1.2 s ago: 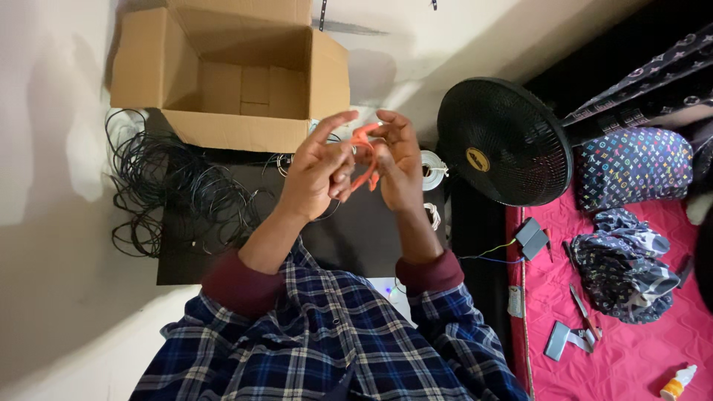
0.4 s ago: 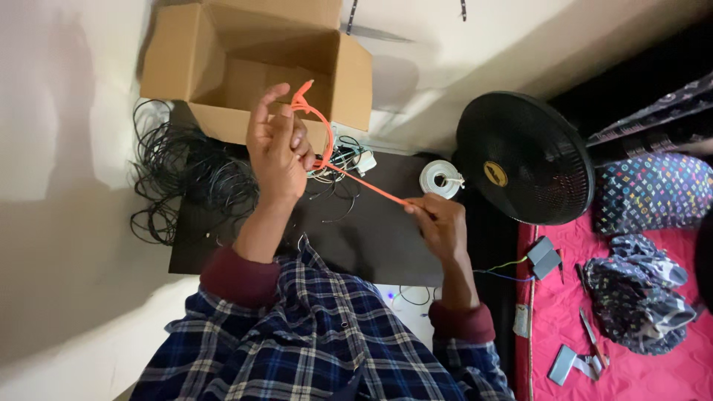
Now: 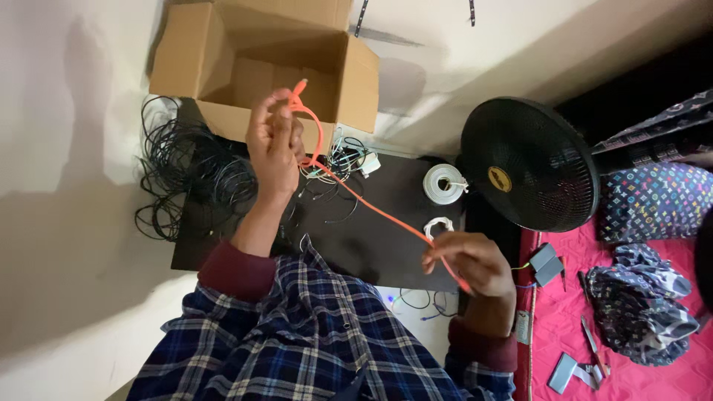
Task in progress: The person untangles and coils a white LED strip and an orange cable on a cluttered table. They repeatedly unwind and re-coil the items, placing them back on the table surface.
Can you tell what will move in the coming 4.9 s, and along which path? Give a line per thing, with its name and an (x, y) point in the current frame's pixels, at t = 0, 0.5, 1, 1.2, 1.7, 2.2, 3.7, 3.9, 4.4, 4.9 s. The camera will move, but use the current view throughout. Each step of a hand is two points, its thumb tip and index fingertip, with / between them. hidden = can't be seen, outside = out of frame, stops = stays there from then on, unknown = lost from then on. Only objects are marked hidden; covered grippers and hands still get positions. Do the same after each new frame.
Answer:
orange USB cable: (317, 147) (356, 177) (355, 173) (358, 173) (364, 180) (365, 196) (361, 192) (359, 192) (357, 193) (389, 211)
left hand: (286, 109)/(291, 95) (342, 149)/(349, 138) (336, 149)/(341, 140) (343, 154)/(346, 145) (354, 165)/(361, 161) (351, 187)/(362, 184) (353, 174)/(358, 169) (354, 173)/(358, 167) (355, 176)/(358, 167) (374, 205)/(379, 198)
right hand: (459, 274)/(435, 253) (429, 195)/(419, 183) (368, 204)/(369, 198) (365, 195)/(370, 190) (383, 174)/(365, 160) (471, 150)/(474, 137) (378, 196)/(379, 194) (370, 190)/(372, 187) (364, 192)/(369, 184) (386, 185)/(375, 200)

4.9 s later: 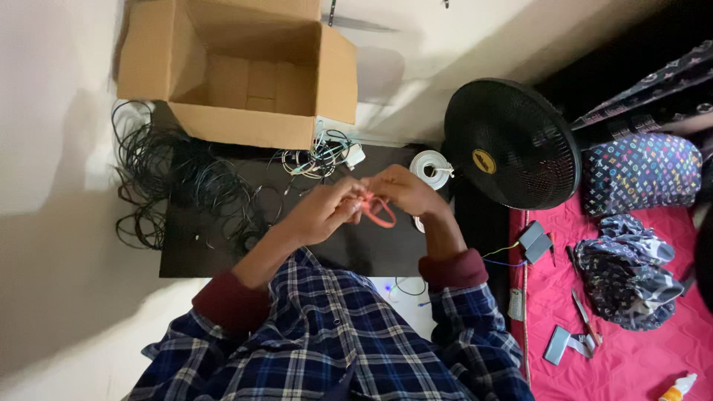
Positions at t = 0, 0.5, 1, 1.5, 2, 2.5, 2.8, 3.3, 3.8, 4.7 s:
orange USB cable: (374, 207) (374, 213) (380, 205) (364, 193) (340, 175) (342, 184) (345, 193) (346, 192) (339, 188) (332, 188)
left hand: (358, 202)/(363, 195) (362, 216)/(366, 212) (374, 231)/(377, 224) (358, 194)/(360, 181) (328, 173)/(327, 151) (315, 157)/(330, 149) (343, 181)/(341, 166) (350, 181)/(346, 179) (332, 164)/(341, 166) (327, 162)/(336, 159)
right hand: (370, 181)/(361, 197) (362, 204)/(348, 193) (392, 129)/(392, 118) (439, 107)/(438, 97) (434, 122)/(436, 104) (372, 180)/(354, 167) (378, 160)/(370, 146) (396, 158)/(389, 143) (363, 194)/(362, 188) (348, 188)/(351, 187)

